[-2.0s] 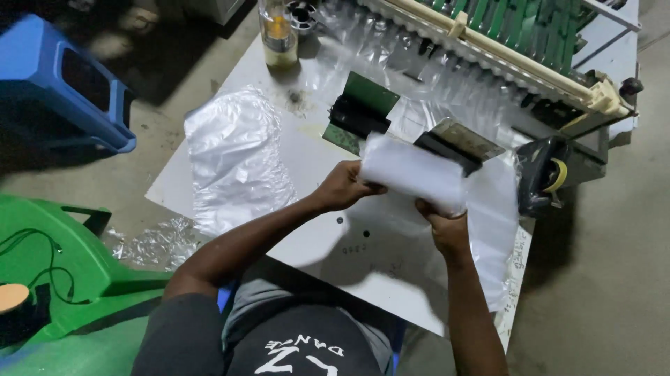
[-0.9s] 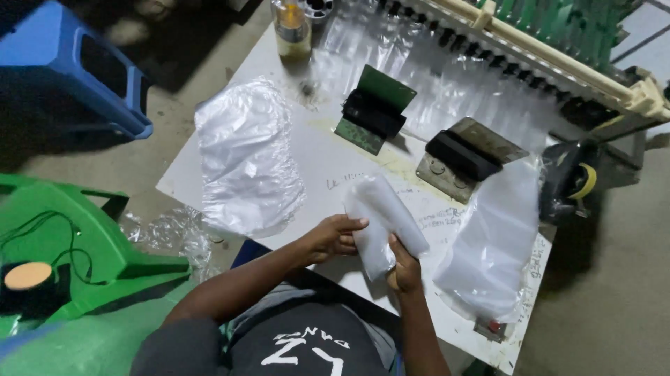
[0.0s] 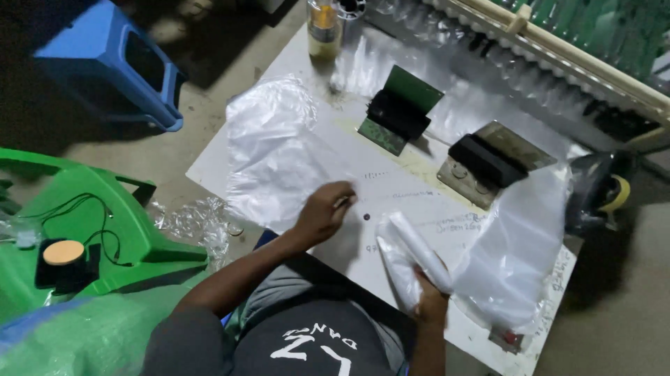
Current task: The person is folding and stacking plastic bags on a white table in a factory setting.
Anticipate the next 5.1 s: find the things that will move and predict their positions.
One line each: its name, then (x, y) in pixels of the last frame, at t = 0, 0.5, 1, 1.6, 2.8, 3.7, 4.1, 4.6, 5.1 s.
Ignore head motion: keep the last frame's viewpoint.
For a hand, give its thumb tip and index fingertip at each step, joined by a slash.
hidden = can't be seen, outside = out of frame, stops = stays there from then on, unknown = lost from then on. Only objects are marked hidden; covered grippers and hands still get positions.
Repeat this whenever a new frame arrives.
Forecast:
stack of clear plastic bags: (410, 259) (441, 267) (458, 267) (422, 252) (393, 199) (379, 184) (372, 179) stops
stack of clear plastic bags: (518, 249) (518, 249) (518, 249) (518, 249) (518, 249) (511, 248) (486, 262) (583, 236) (463, 250)
single clear plastic bag: (293, 178) (396, 238) (396, 230) (414, 232) (407, 203) (409, 194) (390, 185) stops
left hand: (350, 199)/(352, 199) (378, 205)/(394, 217) (391, 202)/(386, 203) (391, 220)/(408, 208) (389, 203)/(386, 168) (363, 175)/(363, 152) (470, 234)/(460, 188) (507, 267)/(510, 241) (434, 245)/(429, 243)
right hand: (416, 284)/(429, 257) (453, 305)/(453, 271) (448, 283)/(462, 266) (416, 259)/(423, 242) (446, 210)/(437, 201) (546, 241)/(560, 239) (517, 252)/(515, 248) (537, 285)/(540, 272) (446, 301)/(505, 287)

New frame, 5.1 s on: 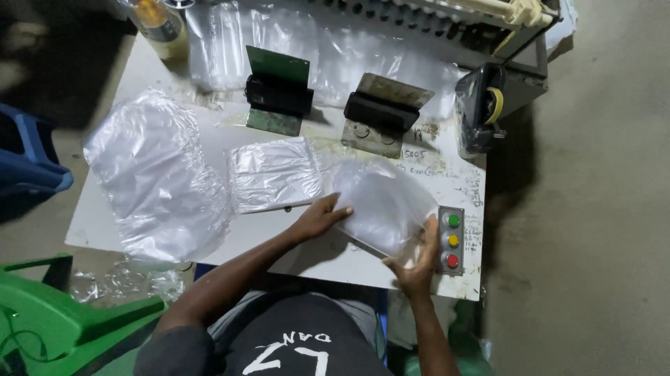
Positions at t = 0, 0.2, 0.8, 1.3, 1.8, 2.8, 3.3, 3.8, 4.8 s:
stack of clear plastic bags: (273, 174) (273, 174) (273, 174) (279, 195) (285, 183) (319, 238) (466, 230) (380, 237) (364, 208)
stack of clear plastic bags: (382, 207) (374, 209) (342, 181) (276, 178) (284, 177) (324, 231) (469, 227) (384, 232) (366, 206)
single clear plastic bag: hidden hidden hidden hidden hidden (170, 196) (350, 230) (324, 219) (350, 205)
left hand: (354, 213)/(351, 212) (361, 211)/(355, 189) (317, 201)/(313, 181) (269, 176)/(249, 147) (275, 179)/(251, 153) (206, 202)/(202, 207) (317, 189)/(337, 192) (294, 195)/(294, 204) (324, 221)/(324, 208)
right hand: (386, 258)/(430, 224) (367, 260)/(381, 222) (363, 199)/(353, 188) (279, 169)/(285, 142) (303, 175)/(336, 152) (342, 233)/(352, 210) (474, 250)/(483, 241) (398, 247)/(406, 227) (364, 251)/(369, 233)

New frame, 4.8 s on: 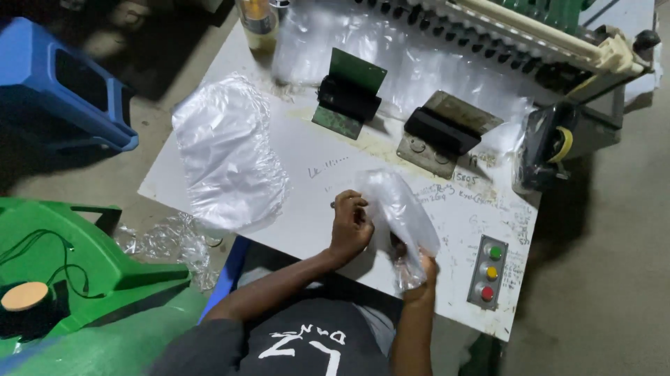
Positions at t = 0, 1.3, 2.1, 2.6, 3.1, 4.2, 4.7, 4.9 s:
stack of clear plastic bags: (403, 221) (377, 218) (364, 245) (356, 269) (354, 275) (361, 191) (394, 229) (379, 238)
stack of clear plastic bags: (406, 219) (377, 218) (364, 245) (356, 269) (354, 275) (360, 192) (394, 229) (379, 238)
single clear plastic bag: (393, 214) (405, 225) (372, 226) (356, 263) (354, 272) (360, 192) (394, 229) (379, 238)
left hand: (366, 223)/(370, 210) (359, 224)/(368, 200) (360, 219)/(359, 211) (366, 237)/(365, 220) (363, 239)/(356, 237) (387, 222)/(383, 228) (394, 208)/(395, 207) (377, 200)/(372, 206)
right hand: (395, 263)/(402, 247) (379, 195)/(382, 174) (368, 237)/(372, 220) (380, 233)/(384, 219) (374, 242)/(375, 250) (471, 204)/(467, 208) (399, 219)/(412, 206) (382, 216)/(402, 196)

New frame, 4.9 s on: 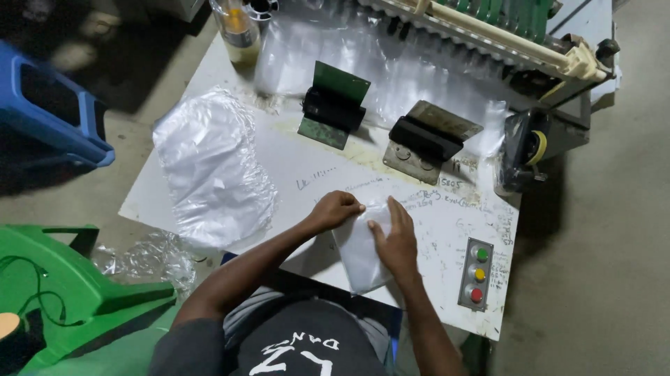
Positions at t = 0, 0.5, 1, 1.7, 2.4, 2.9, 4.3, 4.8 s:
stack of clear plastic bags: (368, 245) (374, 262) outside hidden hidden hidden hidden hidden
stack of clear plastic bags: (368, 245) (374, 262) outside hidden hidden hidden hidden hidden
single clear plastic bag: (368, 245) (374, 262) outside hidden hidden hidden hidden hidden
stack of clear plastic bags: hidden hidden hidden (307, 49) (307, 49) (307, 49) (325, 108) (344, 229)
stack of clear plastic bags: hidden hidden hidden (433, 90) (433, 90) (433, 90) (462, 204) (452, 219)
left hand: (365, 208)/(360, 213) (376, 236)/(378, 220) (390, 243)/(388, 238) (385, 240)/(384, 238) (245, 77)/(256, 85) (252, 38)/(260, 70) (309, 143)/(304, 117) (318, 191)/(317, 209)
right hand: (370, 224)/(388, 203) (376, 265)/(390, 253) outside (468, 225)/(468, 218) (396, 200)/(395, 196) (471, 163)/(486, 168) (433, 272)/(446, 220) (424, 232)/(389, 232)

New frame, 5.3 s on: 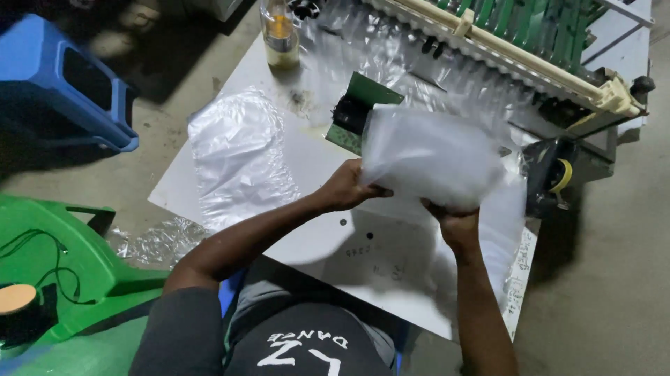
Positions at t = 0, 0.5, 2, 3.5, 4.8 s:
stack of clear plastic bags: (429, 157) (379, 222) (367, 263) (422, 254) (396, 242)
single clear plastic bag: hidden hidden (258, 194) (362, 221) (386, 240)
left hand: (390, 197)/(388, 184) (345, 227)/(341, 234) (291, 208)/(292, 206) (342, 194)/(336, 201) (371, 231)/(389, 228)
right hand: (417, 196)/(429, 187) (394, 265)/(404, 257) (382, 269)/(388, 255) (431, 284)/(431, 249) (383, 246)/(385, 231)

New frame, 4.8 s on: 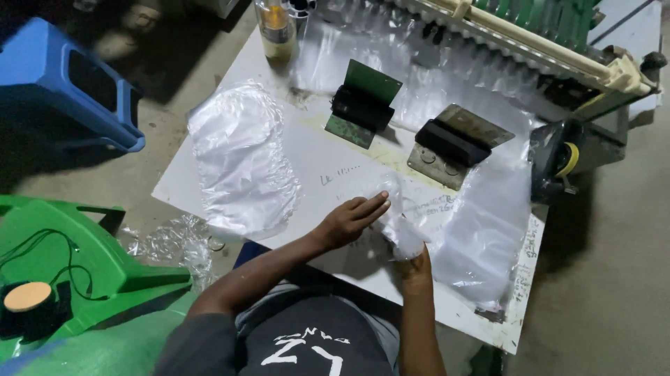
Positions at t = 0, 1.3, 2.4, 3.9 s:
stack of clear plastic bags: (398, 221) (378, 182) (358, 188) (341, 170)
stack of clear plastic bags: (484, 232) (484, 232) (484, 232) (421, 233)
single clear plastic bag: (387, 219) (381, 208) (371, 190) (350, 172)
left hand: (371, 210)/(389, 205) (400, 292)/(405, 289) (345, 180)/(346, 159) (387, 239)/(395, 236)
right hand: (385, 225)/(386, 210) (408, 189)/(388, 179) (371, 197)/(394, 172) (424, 279)/(422, 264)

